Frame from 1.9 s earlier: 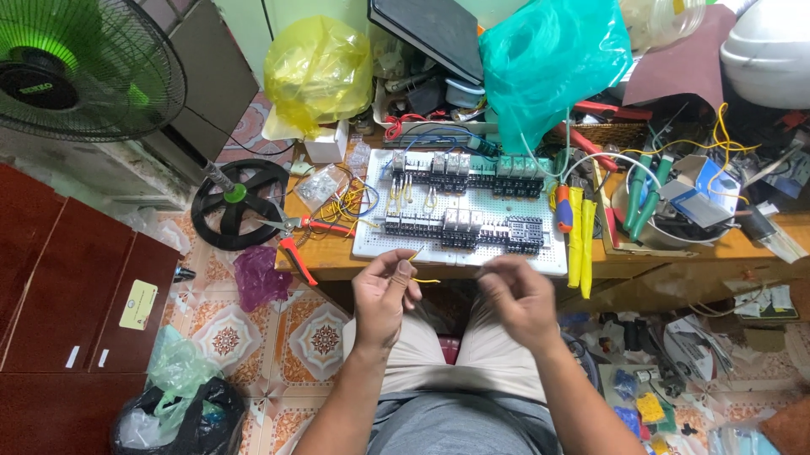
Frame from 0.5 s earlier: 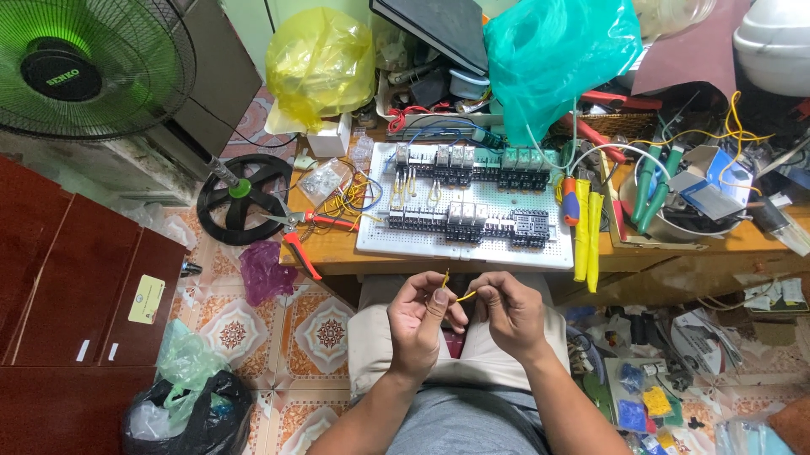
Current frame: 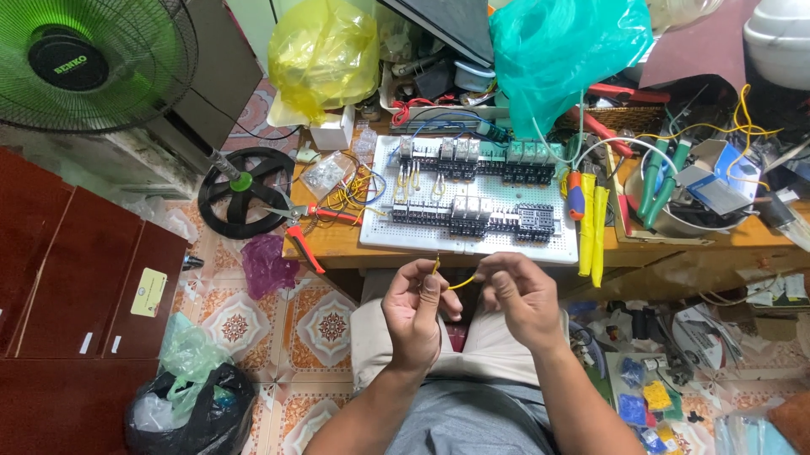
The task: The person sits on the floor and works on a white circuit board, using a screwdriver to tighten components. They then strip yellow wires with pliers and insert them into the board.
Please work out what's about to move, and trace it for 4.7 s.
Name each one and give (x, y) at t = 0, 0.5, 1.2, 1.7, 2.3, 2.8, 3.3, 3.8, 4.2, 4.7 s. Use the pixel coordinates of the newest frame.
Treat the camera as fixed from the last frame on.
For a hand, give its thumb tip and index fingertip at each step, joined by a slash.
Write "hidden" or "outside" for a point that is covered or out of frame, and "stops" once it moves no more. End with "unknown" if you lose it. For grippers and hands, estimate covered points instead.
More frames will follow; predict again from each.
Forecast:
short yellow wire: (458, 286) (473, 300) (449, 319) (398, 298) (344, 274) (344, 277) (387, 241) (461, 229) (470, 241) (467, 244)
left hand: (433, 279)/(433, 267) (452, 294)/(455, 283) (474, 316)/(473, 321) (443, 297)/(453, 288) (311, 270)/(331, 265) (317, 271)/(329, 265) (370, 230)/(378, 224) (460, 227)/(468, 218) (472, 242)/(480, 234) (471, 245)/(479, 238)
right hand: (494, 279)/(482, 265) (486, 287)/(486, 292) (474, 309)/(478, 317) (456, 293)/(458, 299) (331, 174)/(330, 167) (327, 162)/(337, 174) (403, 167)/(397, 158) (486, 206)/(482, 202) (487, 223)/(482, 222) (487, 225)/(481, 224)

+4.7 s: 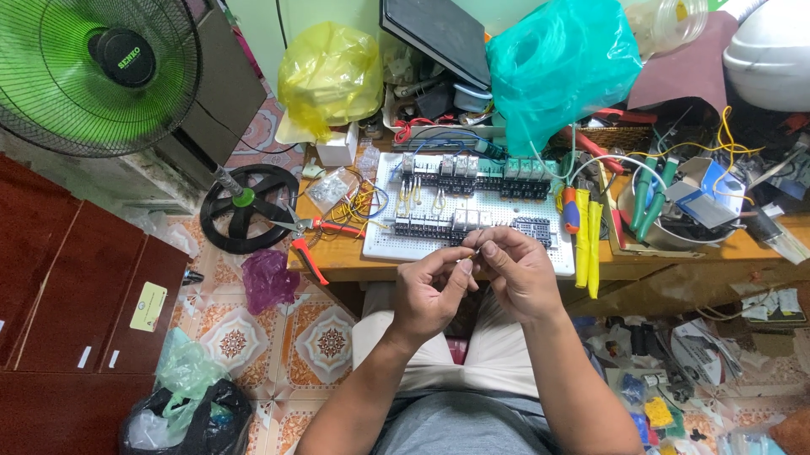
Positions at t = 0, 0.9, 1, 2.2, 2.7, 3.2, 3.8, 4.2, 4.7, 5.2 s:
short yellow wire: (466, 259) (472, 262) (473, 263) (477, 300) (478, 307) (464, 294) (460, 263) (452, 264) hidden hidden
yellow-handled crimping pliers: (587, 233) (587, 233) (587, 233) (587, 233) (588, 230) (612, 242) (577, 314) (538, 281) stops
left hand: (469, 261)/(476, 253) (474, 266)/(479, 259) (474, 268)/(478, 261) (468, 279)/(477, 265) (468, 286)/(481, 267) (454, 275)/(462, 256) (445, 254)/(449, 238) (450, 256)/(458, 243) (461, 268)/(474, 258) (461, 267)/(477, 258)
right hand: (484, 241)/(479, 241) (484, 249)/(481, 242) (485, 250)/(480, 245) (475, 269)/(474, 258) (573, 265)/(610, 248) (607, 281)/(595, 270) (555, 332)/(552, 352) (554, 305)/(537, 256) (558, 301)/(538, 247) (561, 291)/(538, 250)

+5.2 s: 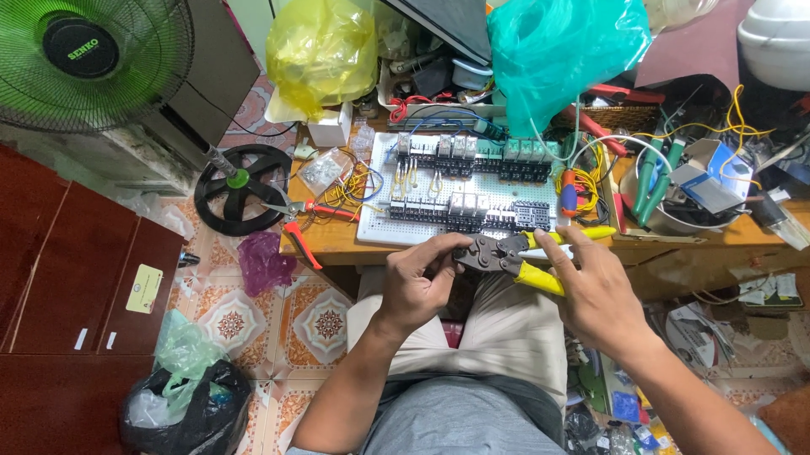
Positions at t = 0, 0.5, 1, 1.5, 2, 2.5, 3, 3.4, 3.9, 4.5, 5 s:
short yellow wire: hidden hidden hidden hidden hidden hidden hidden (465, 270) (444, 260) (440, 258) (401, 276)
yellow-handled crimping pliers: (537, 262) (536, 264) (533, 270) (535, 275) (527, 284) (527, 297) (530, 327) (604, 281) (616, 214) (596, 220) (596, 220)
curved white sleeve tube: (620, 136) (620, 136) (620, 136) (620, 136) (620, 136) (620, 136) (620, 136) (620, 136) (620, 136) (644, 144) hidden
left hand: (456, 254)/(473, 245) (451, 253)/(472, 243) (452, 256)/(473, 247) (461, 261)/(481, 252) (453, 268)/(475, 258) (462, 281)/(476, 265) (472, 290)/(488, 273) (464, 274)/(466, 271) (420, 258)/(432, 275) (439, 267)/(430, 252) (428, 267)/(428, 251)
right hand: (559, 278)/(537, 236) (558, 274)/(538, 235) (551, 284)/(544, 241) (550, 302)/(545, 257) (536, 305)/(528, 271) (533, 309)/(538, 305) (540, 354)/(511, 317) (572, 308)/(566, 298) (573, 245)/(606, 213) (607, 168)/(575, 151) (618, 147)/(622, 143)

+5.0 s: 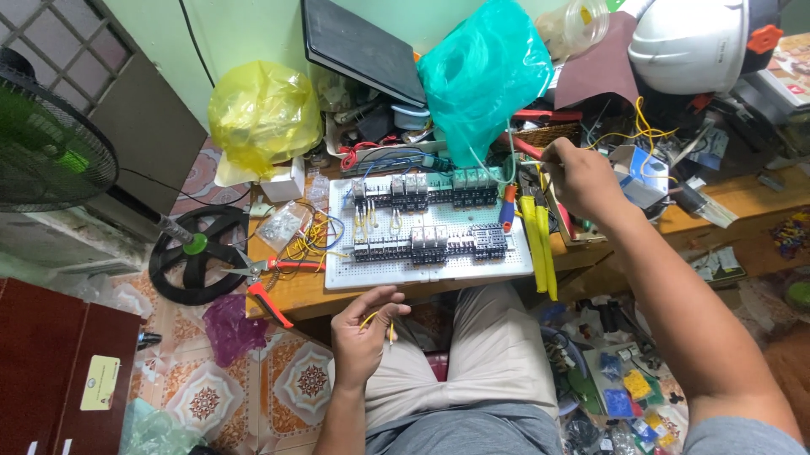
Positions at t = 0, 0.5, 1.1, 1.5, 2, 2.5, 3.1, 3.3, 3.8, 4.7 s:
short yellow wire: (371, 318) (422, 337) (421, 292) (424, 293) (419, 285) (420, 284) (422, 284) (423, 283) (424, 287) (439, 315)
curved white sleeve tube: hidden hidden (447, 279) (441, 285) (435, 240) (427, 240) (429, 249) (428, 248) (425, 252) (440, 338)
left hand: (396, 305)/(394, 289) (421, 313)/(424, 310) (414, 281)/(416, 279) (417, 284)/(423, 281) (415, 284)/(420, 278) (420, 283)/(426, 277) (421, 283)/(428, 277) (420, 284)/(427, 278) (423, 285)/(429, 279) (433, 305)/(436, 297)
right hand: (548, 164)/(551, 160) (503, 245)/(498, 231) (471, 282)/(464, 279) (452, 287)/(448, 284) (443, 276)/(440, 267) (446, 276)/(441, 267) (442, 280)/(438, 272) (443, 278)/(437, 272) (445, 280)/(438, 273) (440, 305)/(440, 296)

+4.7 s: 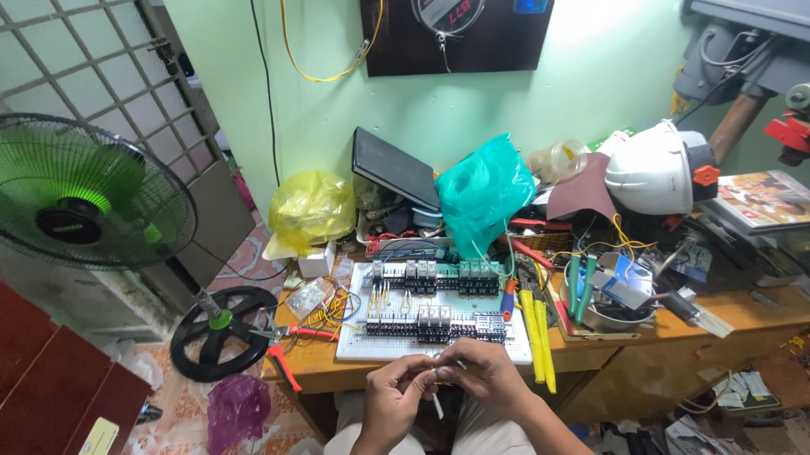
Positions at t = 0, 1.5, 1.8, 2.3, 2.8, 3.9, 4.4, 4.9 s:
short yellow wire: (438, 383) (429, 376) (438, 375) (428, 373) hidden (438, 377) (433, 410) (395, 368)
curved white sleeve tube: (437, 404) hidden (460, 347) (438, 338) (433, 338) (447, 350) (509, 264) (562, 190)
left hand: (433, 372)/(436, 365) (414, 371)/(420, 364) (426, 371)/(429, 364) (423, 372)/(426, 362) (417, 370)/(420, 359) (435, 377)/(433, 374) (431, 390)/(431, 369) (390, 367)/(393, 356)
right hand: (439, 372)/(439, 364) (446, 368)/(441, 358) (451, 364)/(446, 360) (437, 364)/(433, 357) (430, 362)/(423, 357) (451, 374)/(450, 368) (442, 407)/(437, 376) (541, 244)/(542, 243)

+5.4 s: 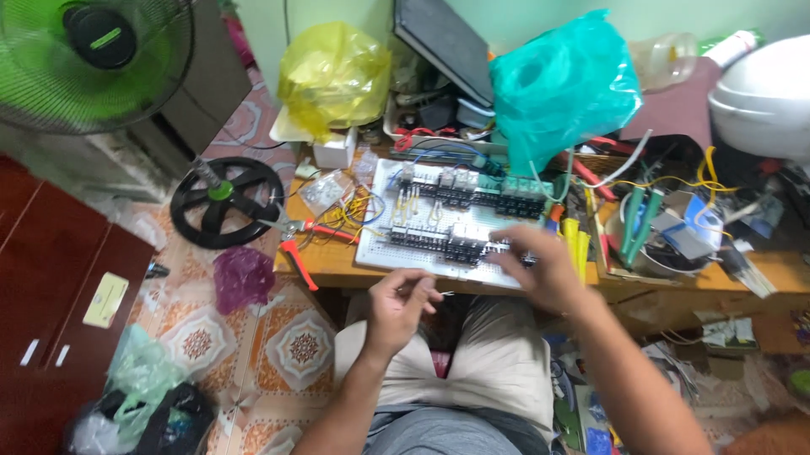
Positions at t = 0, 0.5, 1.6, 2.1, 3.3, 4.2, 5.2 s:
short yellow wire: (437, 294) (425, 306) (360, 344) (360, 349) (365, 306) (474, 297) hidden
left hand: (430, 279)/(433, 276) (419, 290)/(426, 290) (355, 322)/(364, 319) (358, 328)/(366, 325) (356, 286)/(362, 283) (473, 292)/(475, 282) (474, 296)/(480, 274)
right hand: (492, 255)/(488, 235) (422, 281)/(418, 285) (332, 184)/(332, 192) (330, 190)/(333, 197) (333, 165)/(335, 162) (487, 272)/(484, 275) (479, 286)/(480, 271)

